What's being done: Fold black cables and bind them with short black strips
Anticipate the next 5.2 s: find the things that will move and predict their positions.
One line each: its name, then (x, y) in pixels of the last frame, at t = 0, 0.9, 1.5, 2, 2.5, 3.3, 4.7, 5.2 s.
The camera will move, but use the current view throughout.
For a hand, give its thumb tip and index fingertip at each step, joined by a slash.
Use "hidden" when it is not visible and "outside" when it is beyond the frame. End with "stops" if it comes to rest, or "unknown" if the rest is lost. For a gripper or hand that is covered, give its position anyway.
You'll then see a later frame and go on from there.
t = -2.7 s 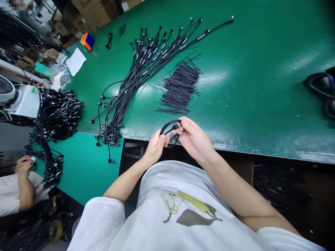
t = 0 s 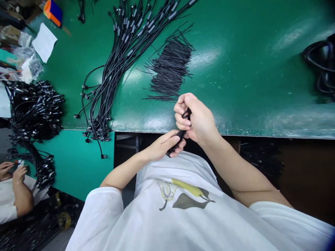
black cable: (181, 133) (185, 124) (181, 142) (192, 148) (183, 150) (177, 144) (174, 147) (177, 133)
left hand: (182, 137)/(186, 138) (172, 138)/(176, 137) (163, 156)/(171, 138) (160, 154)/(179, 156) (167, 150)/(176, 140) (177, 154)/(182, 140) (177, 156)/(174, 153) (179, 134)/(174, 143)
right hand: (181, 93)/(182, 102) (187, 115)/(186, 110) (204, 142)/(197, 135) (238, 116)/(206, 130) (192, 157)/(176, 143) (189, 139)/(194, 144) (182, 144)/(186, 149) (176, 134)/(190, 133)

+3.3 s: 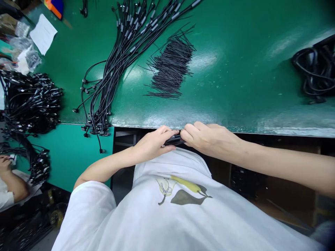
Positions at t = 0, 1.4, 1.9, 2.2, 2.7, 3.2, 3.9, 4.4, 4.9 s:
black cable: (177, 138) (174, 141) (177, 127) (175, 126) (158, 99) (158, 110) (159, 128) (163, 136) (162, 122)
short black tie strip: hidden hidden hidden hidden (177, 81) (170, 114) hidden hidden hidden
left hand: (176, 147)/(181, 134) (176, 149)/(173, 147) (180, 127)/(174, 136) (175, 130)/(171, 133) (160, 99)/(161, 110) (160, 108)/(166, 110) (169, 123)/(168, 127) (169, 134)/(169, 133) (161, 123)/(166, 125)
right hand: (188, 133)/(192, 138) (181, 137)/(185, 142) (177, 128)/(189, 127) (178, 122)/(184, 127) (177, 80)/(180, 81) (172, 112)/(175, 116) (169, 126)/(162, 125) (173, 133)/(172, 131) (166, 114)/(174, 120)

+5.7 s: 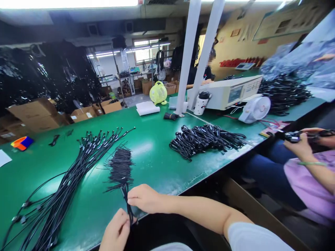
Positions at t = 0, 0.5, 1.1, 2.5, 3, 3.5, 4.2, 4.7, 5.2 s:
black cable: (128, 204) (124, 209) (114, 207) (119, 207) (124, 204) (125, 205) (148, 208) (204, 133) hidden
short black tie strip: (128, 203) (123, 205) (116, 208) hidden hidden hidden hidden hidden hidden
left hand: (132, 219)/(132, 230) (127, 210)/(125, 203) (111, 197)/(116, 196) (125, 207)/(127, 204) (126, 204)/(134, 202) (127, 203)/(135, 201) (143, 209)/(146, 205) (103, 203)/(104, 197) (67, 202)/(64, 200)
right hand: (129, 205)/(135, 210) (128, 209)/(135, 218) (123, 226)/(124, 218) (124, 191)/(122, 187) (122, 190)/(124, 191) (124, 192)/(126, 194) (154, 205)/(154, 194) (200, 136)/(201, 133) (132, 161)/(132, 162)

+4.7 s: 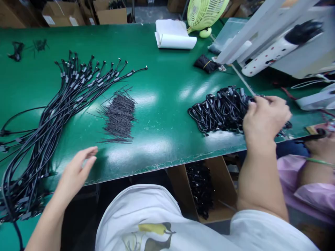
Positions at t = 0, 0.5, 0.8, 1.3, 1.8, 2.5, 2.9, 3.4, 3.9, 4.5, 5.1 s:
black cable: hidden hidden (79, 103) (81, 128) (87, 188) (83, 161) (87, 163) (80, 163) (115, 183) (119, 175) (125, 185)
left hand: (96, 156)/(96, 147) (51, 143)/(48, 139) (41, 142)/(47, 139) (28, 149)/(40, 156) (38, 187)/(51, 185) (35, 178)/(40, 175) (54, 181)/(59, 186) (44, 179)/(51, 175) (105, 198)/(115, 190) (106, 172)/(112, 182) (128, 197)/(130, 184)
right hand: (247, 106)/(251, 100) (137, 117)/(135, 116) (88, 102)/(85, 101) unknown

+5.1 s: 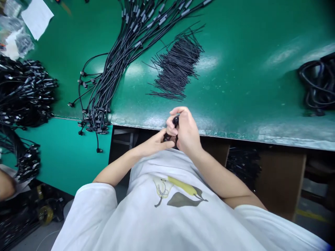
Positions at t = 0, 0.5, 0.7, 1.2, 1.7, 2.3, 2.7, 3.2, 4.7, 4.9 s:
black cable: (174, 132) (175, 129) (177, 130) (185, 134) (187, 130) (191, 128) (191, 136) (190, 140) (189, 122) (182, 112)
left hand: (176, 142)/(175, 136) (186, 147)/(185, 144) (189, 150)/(184, 146) (180, 128)/(192, 140) (183, 134)/(185, 143) (197, 138)/(187, 140) (193, 135)/(191, 150) (191, 143)/(187, 149) (193, 122)/(190, 133) (182, 116)/(180, 126)
right hand: (185, 108)/(174, 113) (183, 106)/(172, 116) (186, 109)/(174, 118) (203, 99)/(193, 113) (209, 96)/(191, 111) (187, 107)/(194, 108) (194, 105)/(194, 108) (188, 117)/(186, 119) (218, 79)/(199, 106) (224, 71)/(201, 92)

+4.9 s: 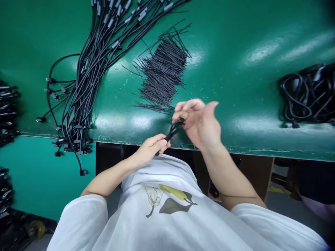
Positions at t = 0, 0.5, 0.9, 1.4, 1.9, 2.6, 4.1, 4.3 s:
black cable: (170, 135) (145, 121) (149, 120) (165, 131) (165, 145) (159, 137) (137, 156) (147, 138)
short black tie strip: hidden hidden (183, 85) (165, 141) hidden hidden hidden hidden
left hand: (169, 139)/(168, 146) (148, 123)/(149, 130) (149, 125)/(156, 128) (162, 140)/(168, 128) (164, 148)/(165, 149) (158, 140)/(164, 132) (133, 151)/(140, 144) (148, 145)/(153, 133)
right hand: (213, 98)/(188, 113) (177, 95)/(181, 92) (188, 85)/(190, 87) (169, 144)/(169, 143) (166, 156)/(157, 149) (162, 141)/(164, 144) (117, 161)/(120, 158) (150, 147)/(157, 152)

